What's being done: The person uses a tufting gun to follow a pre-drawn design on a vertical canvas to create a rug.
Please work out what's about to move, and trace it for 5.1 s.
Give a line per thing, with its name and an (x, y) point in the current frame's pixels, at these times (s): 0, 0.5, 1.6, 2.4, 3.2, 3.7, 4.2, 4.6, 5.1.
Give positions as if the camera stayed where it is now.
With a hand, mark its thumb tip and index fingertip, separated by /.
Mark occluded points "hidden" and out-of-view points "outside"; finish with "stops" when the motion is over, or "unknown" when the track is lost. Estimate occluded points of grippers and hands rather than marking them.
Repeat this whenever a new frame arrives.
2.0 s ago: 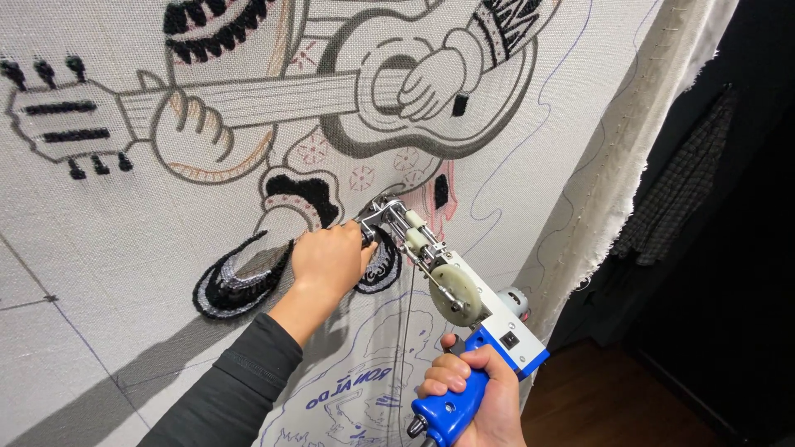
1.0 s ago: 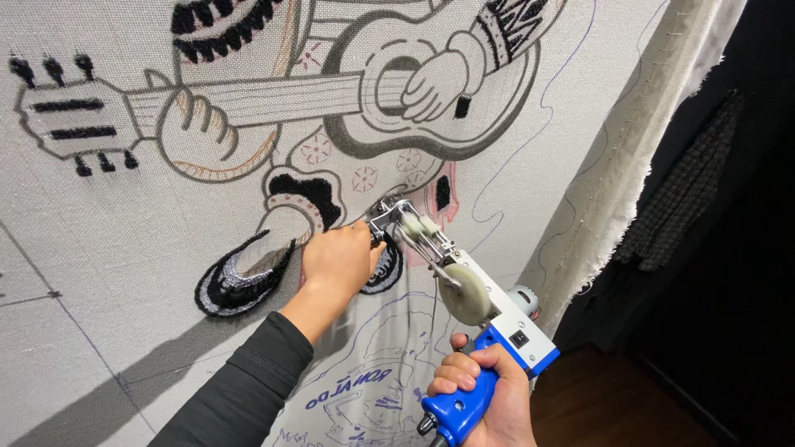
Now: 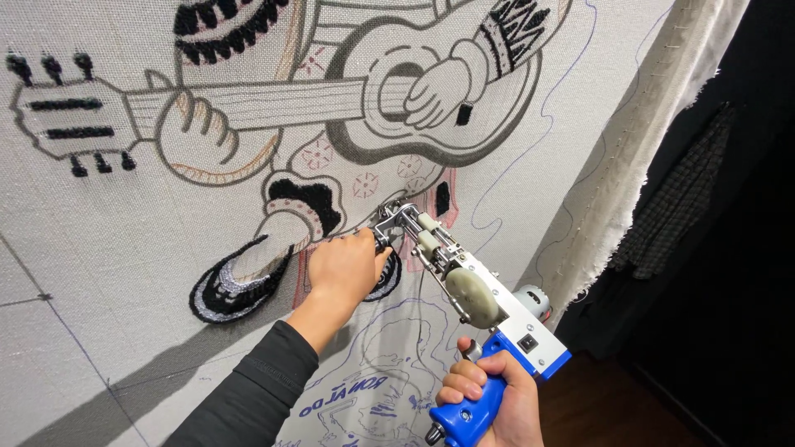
blue-handled tufting gun: (492, 308) (496, 306) (501, 303) (508, 297) (510, 298) (512, 294) stops
left hand: (389, 253)/(361, 252) (393, 252)/(365, 249) (399, 248)/(368, 246) (403, 246)/(374, 245) (407, 243)/(378, 244) (408, 243)/(379, 242) stops
right hand: (483, 361)/(465, 343) (487, 360)/(473, 346) (490, 360)/(478, 346) (495, 359)/(481, 343) (496, 356)/(482, 341) (499, 354)/(480, 337) (500, 355)/(486, 340) (504, 356)/(483, 337) (503, 355)/(490, 340)

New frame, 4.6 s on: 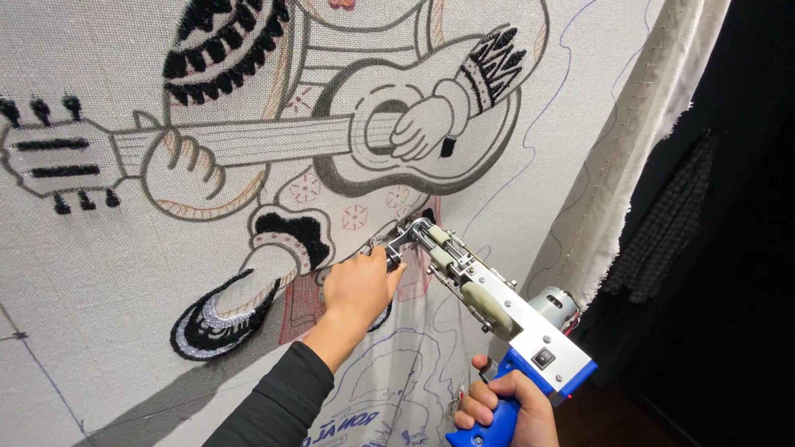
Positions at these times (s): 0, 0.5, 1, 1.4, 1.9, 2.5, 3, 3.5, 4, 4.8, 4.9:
blue-handled tufting gun: (508, 319) (509, 318) (511, 317) (512, 317) (515, 314) (518, 310) (519, 309) (522, 307) stops
left hand: (404, 269)/(376, 268) (405, 266)/(377, 268) (406, 265)/(378, 267) (409, 264)/(380, 265) (412, 262)/(383, 261) (414, 257)/(385, 259) (414, 257)/(385, 257) (417, 255)/(388, 257) stops
right hand: (497, 383)/(477, 363) (497, 382)/(484, 367) (500, 382)/(485, 367) (500, 382)/(482, 363) (501, 380)/(488, 364) (505, 376)/(487, 355) (505, 374)/(492, 358) (508, 373)/(491, 354) (514, 372)/(499, 356) (509, 365)/(495, 352) (506, 372)/(496, 355)

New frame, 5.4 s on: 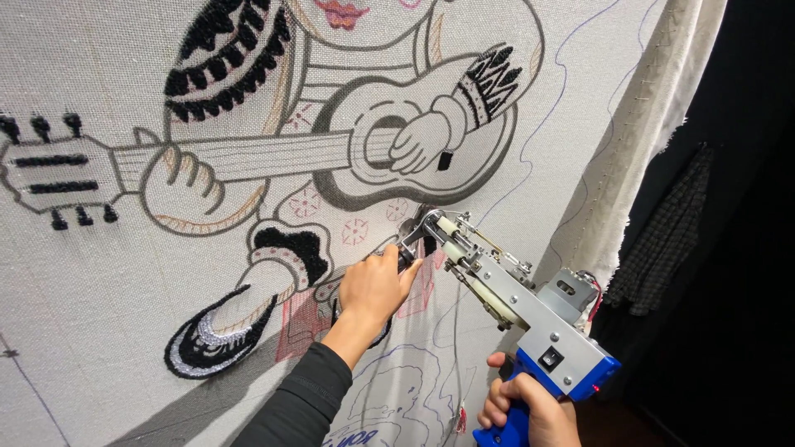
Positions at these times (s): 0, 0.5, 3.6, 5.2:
left hand: (420, 262)/(391, 266) (420, 259)/(392, 266) (378, 270)/(373, 263) (436, 235)/(421, 233)

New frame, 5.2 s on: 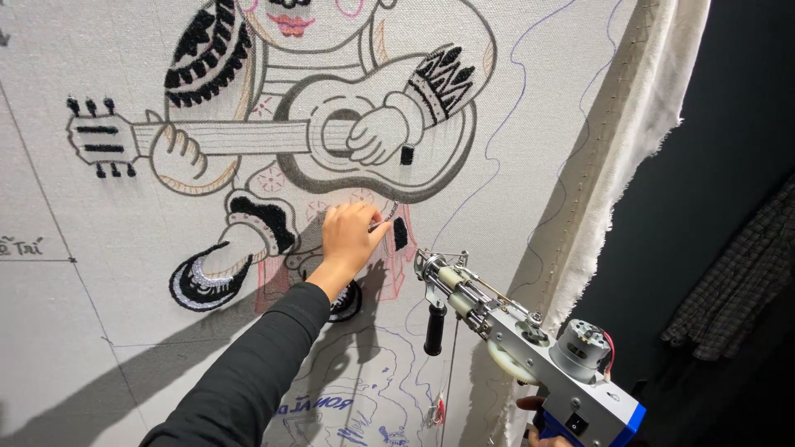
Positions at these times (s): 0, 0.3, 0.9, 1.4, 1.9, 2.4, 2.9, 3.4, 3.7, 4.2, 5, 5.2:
blue-handled tufting gun: hidden hidden hidden (514, 373) (499, 379) (497, 375) (483, 347) (477, 309) (480, 302) (500, 291) (514, 283) (515, 282)
left hand: (390, 225)/(377, 223) (397, 209)/(385, 212) (420, 333)/(412, 299) (425, 344)/(430, 341) (403, 354)/(411, 359) (401, 357)/(403, 362) (402, 338)/(400, 331) (418, 303)/(412, 303) (428, 296)/(423, 291) (440, 293)/(443, 290) stops

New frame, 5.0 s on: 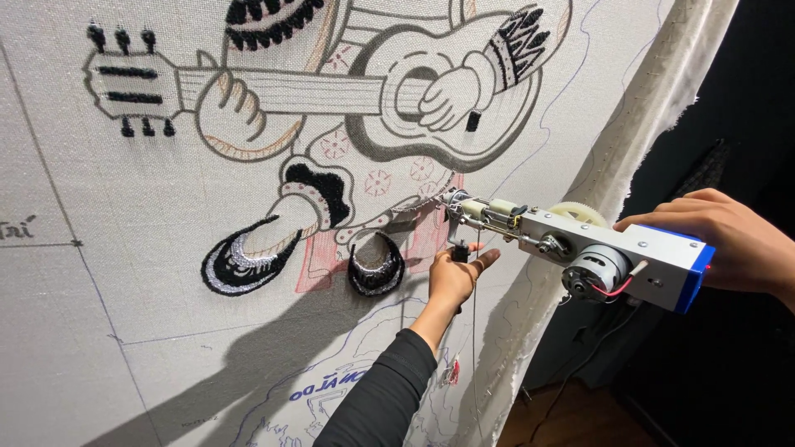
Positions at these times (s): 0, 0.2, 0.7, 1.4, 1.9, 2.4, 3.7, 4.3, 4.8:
blue-handled tufting gun: (578, 243) (579, 243) (583, 239) (560, 226) (523, 236) (530, 250) (527, 255) (527, 264) (523, 266)
left hand: (498, 255)/(479, 253) (499, 256)/(481, 254) (502, 255)/(483, 253) (495, 246)/(480, 246) (458, 242)/(464, 242) (430, 240)/(451, 240) (454, 252)/(445, 251) (459, 254)/(448, 250) (450, 256)/(439, 252)
right hand: (656, 274)/(618, 226) (654, 274)/(618, 226) (668, 273)/(623, 222) (649, 254)/(615, 206) (608, 253)/(561, 206) (624, 259)/(584, 220) (602, 280)/(579, 235) (602, 296)/(581, 246) (599, 294)/(573, 248)

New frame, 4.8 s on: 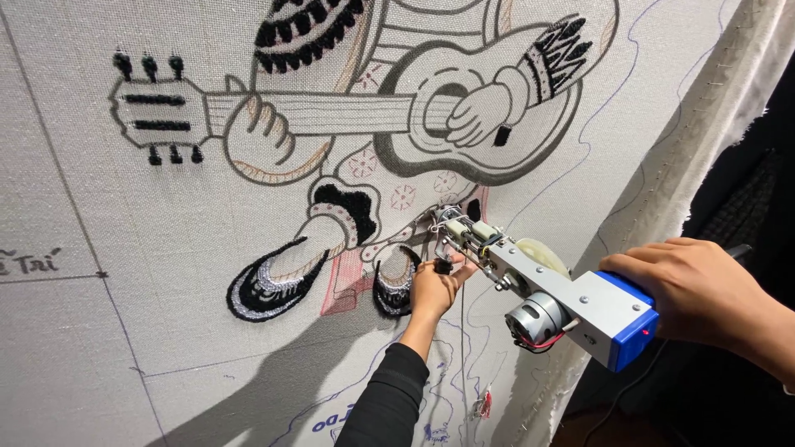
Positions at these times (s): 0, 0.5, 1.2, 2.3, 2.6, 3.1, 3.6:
blue-handled tufting gun: (542, 282) (542, 287) (525, 292) (534, 284) (529, 282) (522, 280) (515, 280)
left hand: (464, 268)/(453, 263) (462, 273)/(446, 271) (460, 275)/(447, 272) (449, 275)/(428, 281) (443, 272)/(423, 278) (432, 272)/(413, 276) (419, 269)/(393, 260)
right hand: (625, 316)/(597, 265) (630, 323)/(599, 272) (610, 330)/(584, 276) (599, 333)/(589, 290) (593, 333)/(581, 284) (580, 337)/(571, 298) (569, 338)/(559, 301)

